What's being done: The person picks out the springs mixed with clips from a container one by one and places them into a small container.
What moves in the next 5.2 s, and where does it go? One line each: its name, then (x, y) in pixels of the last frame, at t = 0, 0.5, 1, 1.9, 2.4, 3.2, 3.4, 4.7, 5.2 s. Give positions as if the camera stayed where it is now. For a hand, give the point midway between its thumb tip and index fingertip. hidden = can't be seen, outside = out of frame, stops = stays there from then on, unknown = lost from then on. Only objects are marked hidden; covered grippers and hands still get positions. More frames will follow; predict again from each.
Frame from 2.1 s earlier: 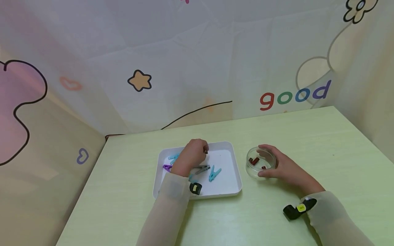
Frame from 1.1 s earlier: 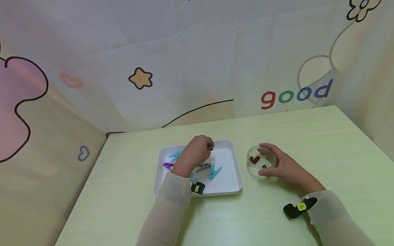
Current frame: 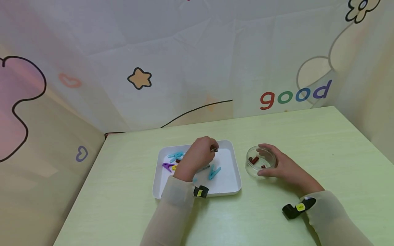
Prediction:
dark brown coil spring: (214, 150) (217, 150) (221, 151) (231, 152) (234, 153) (239, 154) (241, 154) (246, 155) (249, 155)
left hand: (218, 149) (221, 150) (225, 150) (233, 151) (236, 152) (241, 152) (243, 153) (248, 154) (251, 155)

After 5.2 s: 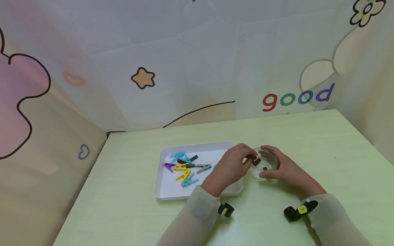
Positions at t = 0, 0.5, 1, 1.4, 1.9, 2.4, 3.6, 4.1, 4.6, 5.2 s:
dark brown coil spring: (251, 156) (254, 159) (255, 162) hidden hidden hidden (253, 173) stops
left hand: (253, 156) (256, 159) (257, 160) (257, 161) (257, 162) (257, 161) (239, 148) (233, 145) (225, 142) (216, 140)

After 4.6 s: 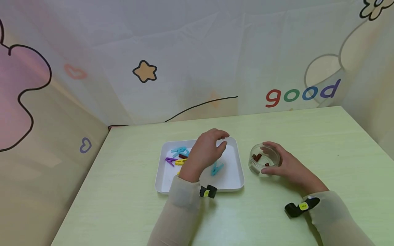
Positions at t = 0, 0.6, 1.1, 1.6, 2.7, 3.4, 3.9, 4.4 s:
left hand: (228, 138) (218, 136) (212, 136) (208, 135) (201, 143) (201, 146) (201, 148) (204, 148)

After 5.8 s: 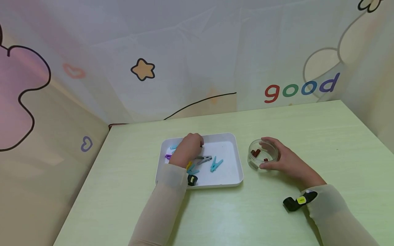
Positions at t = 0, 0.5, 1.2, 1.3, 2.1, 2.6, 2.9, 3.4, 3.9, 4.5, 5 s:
black coil spring: (202, 146) (203, 143) (206, 140) (206, 140) (213, 139) (217, 140) (220, 141) (224, 141) (229, 142) (235, 145) (239, 146)
left hand: (205, 146) (206, 143) (209, 139) (209, 138) (216, 138) (221, 140) (224, 140) (228, 141) (232, 143) (238, 145) (242, 147)

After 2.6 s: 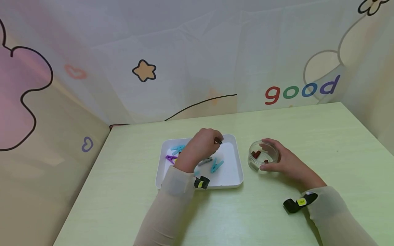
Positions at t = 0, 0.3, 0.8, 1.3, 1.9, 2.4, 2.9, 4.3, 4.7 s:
black coil spring: (218, 141) (221, 142) (225, 143) (229, 143) (236, 146) (240, 148) (244, 147) (251, 150) (255, 151)
left hand: (222, 141) (225, 142) (229, 142) (232, 144) (239, 146) (242, 148) (246, 148) (253, 150) (256, 151)

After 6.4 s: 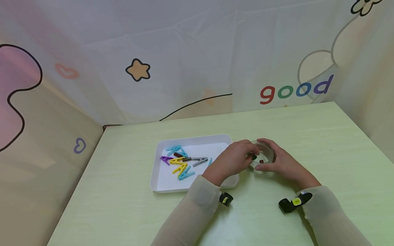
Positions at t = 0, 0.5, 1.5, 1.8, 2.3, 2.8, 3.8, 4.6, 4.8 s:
black coil spring: (253, 156) (264, 161) stops
left hand: (253, 154) (253, 154) (248, 152) (245, 150) (238, 148) (234, 147) (224, 146) (213, 142) unknown

